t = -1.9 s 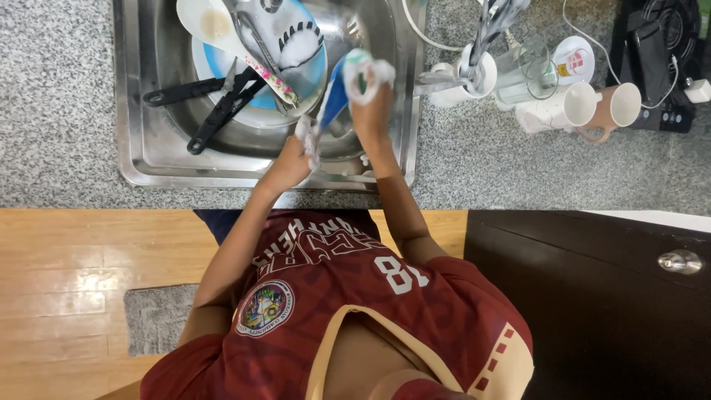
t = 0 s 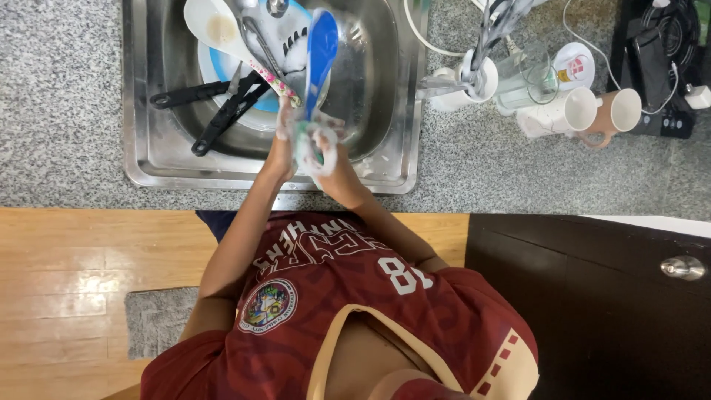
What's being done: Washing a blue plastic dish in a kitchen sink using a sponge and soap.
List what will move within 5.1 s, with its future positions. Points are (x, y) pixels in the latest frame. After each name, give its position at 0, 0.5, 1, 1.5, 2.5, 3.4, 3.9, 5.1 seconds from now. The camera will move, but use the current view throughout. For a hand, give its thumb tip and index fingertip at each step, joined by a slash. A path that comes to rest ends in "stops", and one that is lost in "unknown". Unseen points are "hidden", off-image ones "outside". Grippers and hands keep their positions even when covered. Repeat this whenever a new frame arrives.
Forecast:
blue plastic spoon: (319, 61) (340, 68) (350, 66) (328, 101) (318, 68) (325, 79) (294, 62) hidden
green sponge: (304, 140) (318, 94) (333, 88) (355, 69) (331, 110) (332, 76) (305, 129) (343, 75)
left hand: (298, 111)/(311, 95) (313, 137)/(309, 148) (314, 132)/(302, 164) (305, 142)/(307, 153) (312, 146)/(316, 146) (323, 141)/(322, 145) (320, 134)/(322, 138) (306, 152)/(309, 165)
right hand: (321, 143)/(313, 149) (318, 125)/(319, 116) (327, 97)/(324, 85) (359, 74)/(356, 58) (328, 119)/(341, 100) (324, 94)/(332, 78) (304, 139)/(305, 130) (328, 89)/(331, 74)

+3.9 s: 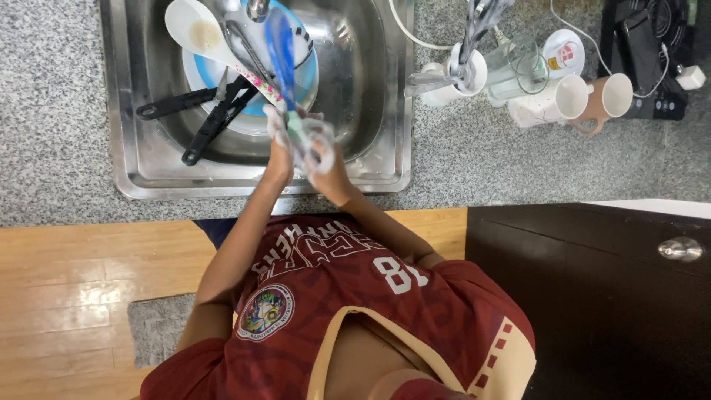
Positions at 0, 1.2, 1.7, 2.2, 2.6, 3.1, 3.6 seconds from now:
blue plastic spoon: (283, 64) hidden (319, 93) (316, 96) (311, 123) (308, 85) (312, 64)
green sponge: (298, 131) (333, 75) (341, 65) (337, 69) (329, 76) (312, 133) (319, 164)
left hand: (314, 136)/(315, 139) (301, 154)/(304, 167) (309, 156)/(317, 131) (318, 150)/(321, 131) (321, 144)/(319, 133) (275, 114)/(305, 102) (309, 113)/(311, 106)
right hand: (297, 141)/(298, 133) (319, 90)/(322, 74) (348, 89)/(358, 72) (328, 95)/(341, 83) (317, 98)/(329, 88) (314, 149)/(325, 130) (310, 160)/(314, 138)

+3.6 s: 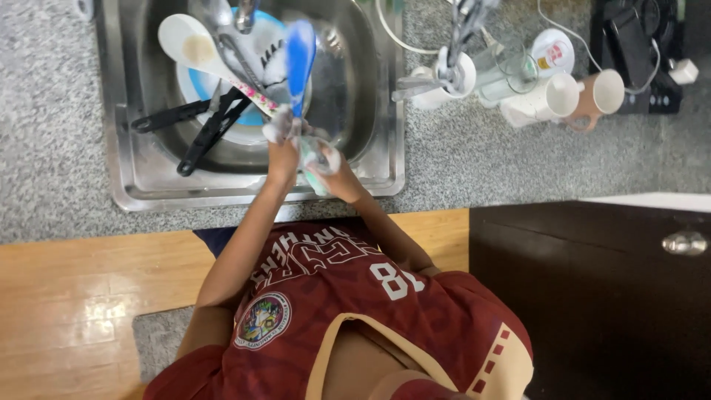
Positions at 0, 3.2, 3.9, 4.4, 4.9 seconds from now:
blue plastic spoon: (299, 67) hidden (474, 62) stops
green sponge: (313, 167) (349, 178) (259, 109) (230, 115) (247, 119)
white rice paddle with floral handle: (213, 62) (213, 62) (213, 62) (175, 57) (193, 66)
left hand: (300, 116)/(302, 109) (568, 85)/(566, 52) (195, 113)/(184, 104) (218, 93)/(210, 97) (200, 85)/(197, 82)
right hand: (304, 163)/(308, 141) (342, 187)/(357, 160) (281, 90)/(263, 99) (225, 114)/(219, 121) (255, 110)/(244, 106)

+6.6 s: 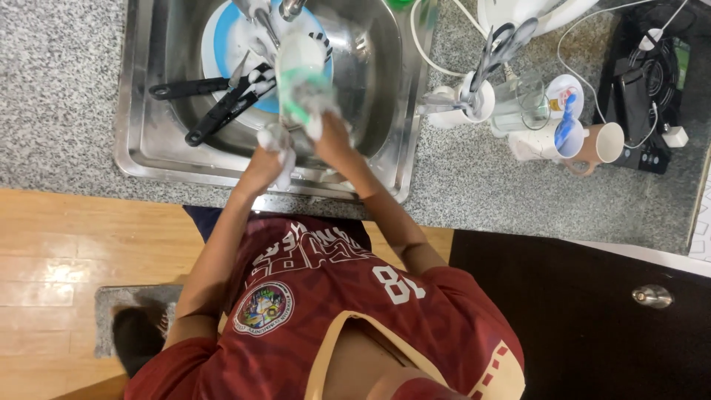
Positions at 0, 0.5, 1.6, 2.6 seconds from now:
green sponge: (304, 92) (310, 90) (317, 87) (321, 94)
white rice paddle with floral handle: (294, 67) (311, 70) (323, 75) (311, 73)
left hand: (292, 145)/(294, 136) (303, 143)/(304, 134) (316, 153)/(319, 141) (302, 139)/(304, 136)
right hand: (296, 124)/(304, 105) (312, 100)/(303, 83) (313, 94)/(330, 85) (323, 102)/(327, 75)

